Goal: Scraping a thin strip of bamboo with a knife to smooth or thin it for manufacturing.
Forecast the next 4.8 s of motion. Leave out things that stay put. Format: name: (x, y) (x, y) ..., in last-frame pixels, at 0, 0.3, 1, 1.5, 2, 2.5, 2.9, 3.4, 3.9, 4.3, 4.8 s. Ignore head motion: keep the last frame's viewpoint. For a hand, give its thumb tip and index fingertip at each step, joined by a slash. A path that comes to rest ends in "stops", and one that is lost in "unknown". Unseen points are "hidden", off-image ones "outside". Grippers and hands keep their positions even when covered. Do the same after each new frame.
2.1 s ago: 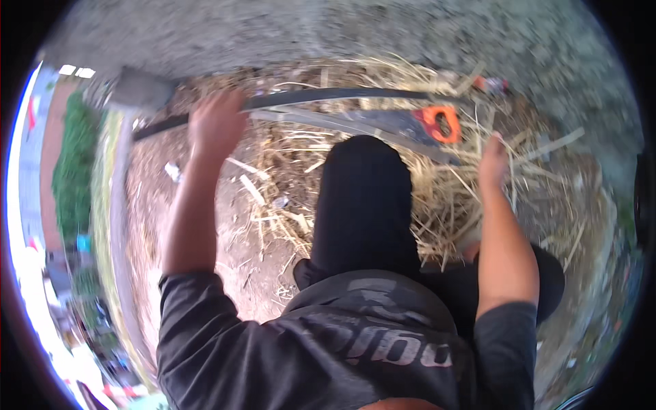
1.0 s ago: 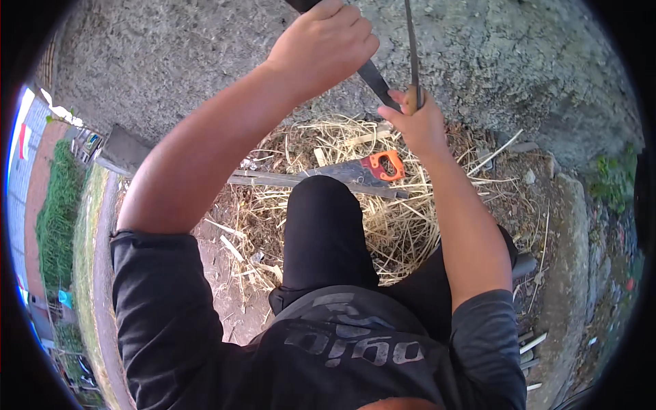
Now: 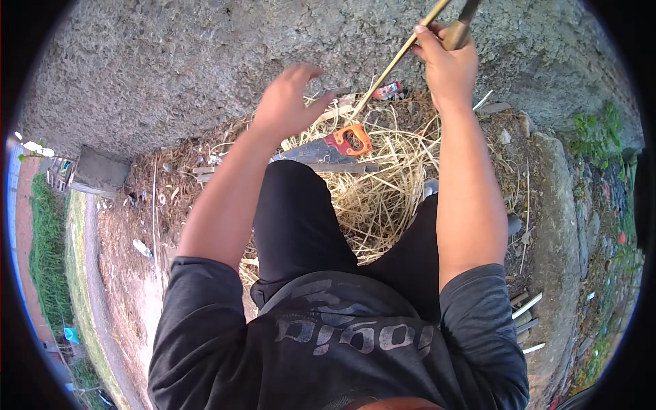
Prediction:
long thin bamboo strip: (408, 45) (421, 46) (307, 139) (268, 154) (271, 155) (275, 153) (276, 159) (280, 158) (263, 169) (264, 169) (268, 171)
long knife with wooden handle: (467, 14) (503, 25) (458, 117) (331, 133) (361, 134) (366, 130) (379, 136) (383, 135) (360, 150) (316, 158) (315, 159)
left hand: (331, 96)/(319, 70) (333, 123)/(319, 82) (269, 157)/(247, 164) (224, 173)/(204, 197) (238, 166)/(219, 189) (240, 166)/(221, 188) (242, 172)/(223, 193) (243, 174)/(223, 197) (216, 189)/(199, 214) (215, 186)/(199, 213) (219, 192)/(204, 217)
right hand: (419, 25)/(430, 29) (457, 27)/(461, 34) (467, 110)/(449, 125) (337, 149)/(344, 159) (368, 149)/(377, 162) (376, 150)/(383, 165) (381, 148)/(388, 164) (387, 151)/(389, 166) (367, 154)/(372, 169) (335, 175)/(344, 178) (334, 176)/(343, 178)

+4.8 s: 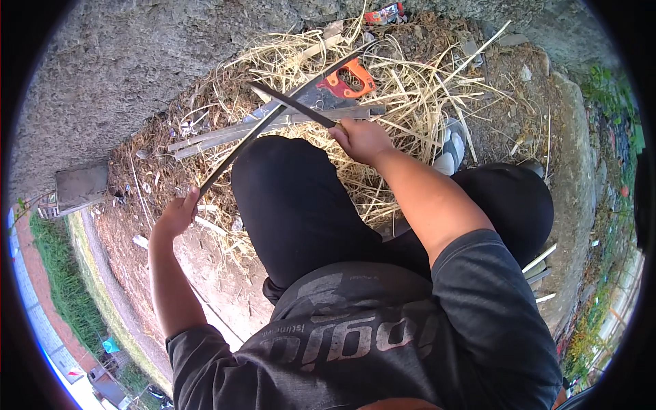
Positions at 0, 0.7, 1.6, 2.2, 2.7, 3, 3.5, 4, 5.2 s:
long thin bamboo strip: (249, 136) (254, 139) (237, 135) (237, 134) (237, 130) (239, 131) (243, 131) (246, 133) (268, 131)
long knife with wooden handle: (304, 110) (376, 78) (295, 115) (335, 94) (305, 99) (357, 66) (373, 69) (373, 73) (388, 79)
left hand: (196, 182)/(189, 214) (203, 189)/(197, 220) (195, 179)/(180, 197) (197, 181)/(177, 192) (196, 178)/(175, 191) (199, 178)/(181, 190) (198, 177)/(181, 191) (207, 186)/(191, 198) (223, 196)/(210, 213)
right hand: (333, 129)/(344, 126) (385, 101)/(393, 114) (330, 122)/(342, 122) (357, 110)/(368, 117) (327, 124)/(338, 121) (369, 91)/(379, 103) (386, 89)/(393, 100) (383, 94)/(391, 108) (392, 101)/(401, 116)

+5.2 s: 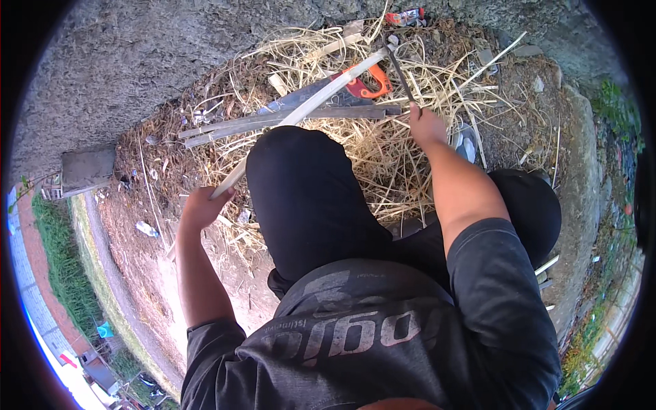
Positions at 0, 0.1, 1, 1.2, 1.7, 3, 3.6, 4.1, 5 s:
long thin bamboo strip: (282, 124) (281, 123) (277, 126) (277, 127) (274, 128) (258, 127) (265, 126) (264, 128) (258, 119)
long knife with wooden handle: (403, 80) (398, 75) (385, 77) (351, 96) (323, 105) (336, 91) (362, 78) (365, 74) (394, 78)
left hand: (233, 186)/(218, 203) (231, 184)/(216, 202) (231, 183)/(214, 203) (231, 184)/(213, 203) (229, 184)/(214, 203) (218, 171)/(202, 187) (221, 174)/(206, 190) (222, 177)/(207, 194) (207, 161)/(190, 177)
right hand: (406, 102)/(414, 118) (408, 99)/(416, 115) (399, 91)/(391, 109) (378, 108)/(377, 131) (357, 105)/(365, 128) (353, 111)/(364, 115) (373, 104)/(379, 117) (378, 97)/(384, 111) (398, 94)/(401, 113)

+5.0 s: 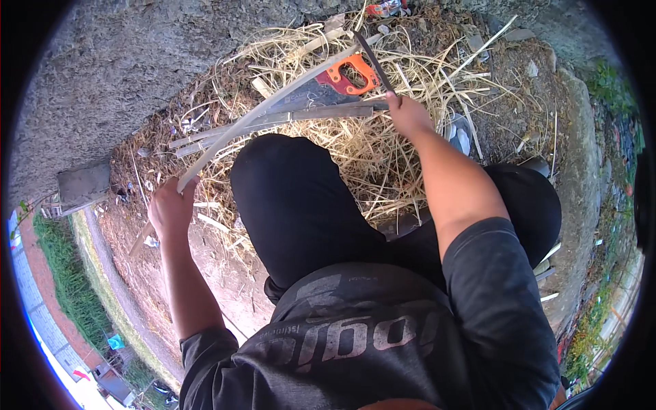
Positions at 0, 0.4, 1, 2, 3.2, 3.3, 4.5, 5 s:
long thin bamboo strip: (241, 125) (243, 126) (223, 133) (228, 138) (219, 141) (220, 141) (224, 148) (223, 147)
long knife with wooden handle: (379, 70) (367, 74) (365, 73) (357, 74) (316, 86) (302, 98) (282, 127) (307, 103)
left hand: (194, 173)/(179, 190) (199, 179)/(182, 196) (164, 197)/(150, 213) (175, 198)/(163, 220) (161, 209)/(149, 227) (161, 209)/(149, 227) (169, 218)/(158, 234) (167, 214)/(155, 231)
right hand: (385, 86)/(390, 106) (373, 94)/(381, 108) (371, 88)/(378, 106) (369, 94)/(378, 107) (344, 99)/(353, 110) (332, 107)/(342, 114) (314, 133)/(329, 135) (329, 116)/(343, 120)

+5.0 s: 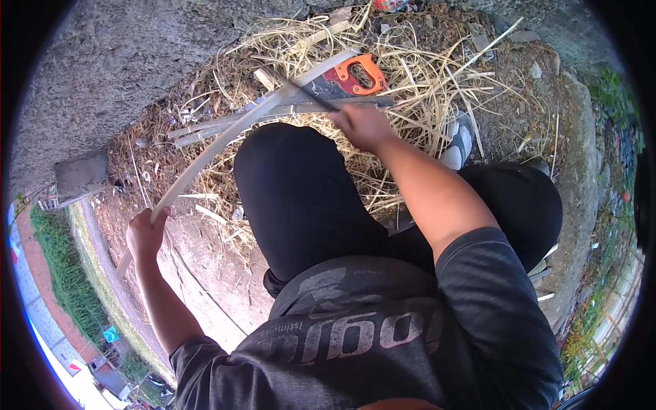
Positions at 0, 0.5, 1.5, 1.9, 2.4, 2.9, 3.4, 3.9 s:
long thin bamboo strip: (226, 138) (224, 150) (226, 143) (224, 146) (217, 141) (234, 138) (238, 136) (228, 123)
long knife with wooden handle: (313, 96) (339, 79) (349, 74) (350, 78) (410, 50) (400, 58) (382, 67) hidden
left hand: (166, 206)/(153, 223) (169, 222)/(159, 236) (176, 213)/(167, 228) (170, 217)/(159, 231) (161, 218)/(155, 234) (183, 202)/(175, 220) (187, 199)/(175, 215) (179, 210)/(170, 228)
right hand: (334, 110)/(349, 115) (357, 104)/(368, 114) (368, 97)/(379, 110) (364, 100)/(375, 111) (407, 77)/(410, 95) (402, 82)/(406, 97) (389, 93)/(398, 107) unknown

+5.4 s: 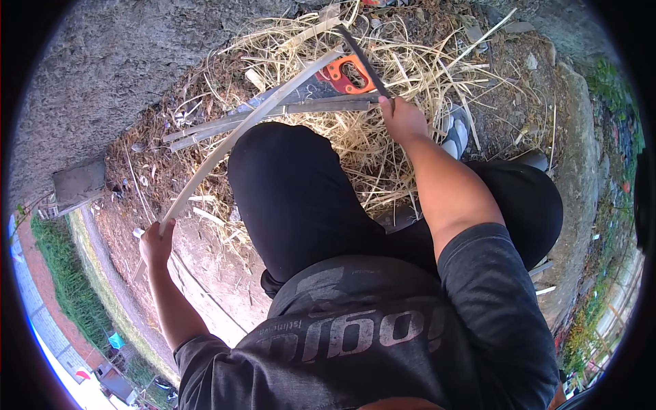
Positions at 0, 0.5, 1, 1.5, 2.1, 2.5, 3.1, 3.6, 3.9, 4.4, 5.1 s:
long thin bamboo strip: (223, 148) (227, 134) (224, 138) (226, 133) (225, 136) (224, 133) (174, 151) (199, 147) (220, 107) (229, 88) (253, 93)
long knife with wooden handle: (370, 70) (402, 23) outside outside (410, 1) (408, 4) (462, 16) outside outside outside outside
left hand: (172, 217)/(162, 231) (172, 229)/(165, 245) (161, 235)/(152, 251) (151, 235)/(142, 251) (143, 230)/(133, 244) (137, 222)/(127, 237) (136, 257)/(133, 273) (157, 224)/(149, 241) (173, 210)/(173, 230) (187, 218)/(195, 234) (194, 223)/(193, 241)
right hand: (382, 97)/(395, 108) (376, 44)/(392, 59) (380, 25)/(386, 19) (379, 30)/(393, 31) (392, 32)/(405, 34) (395, 38)/(407, 39) (428, 39)/(441, 47) (387, 7)/(410, 17) (382, 16)/(411, 19) (425, 5)/(449, 20) outside

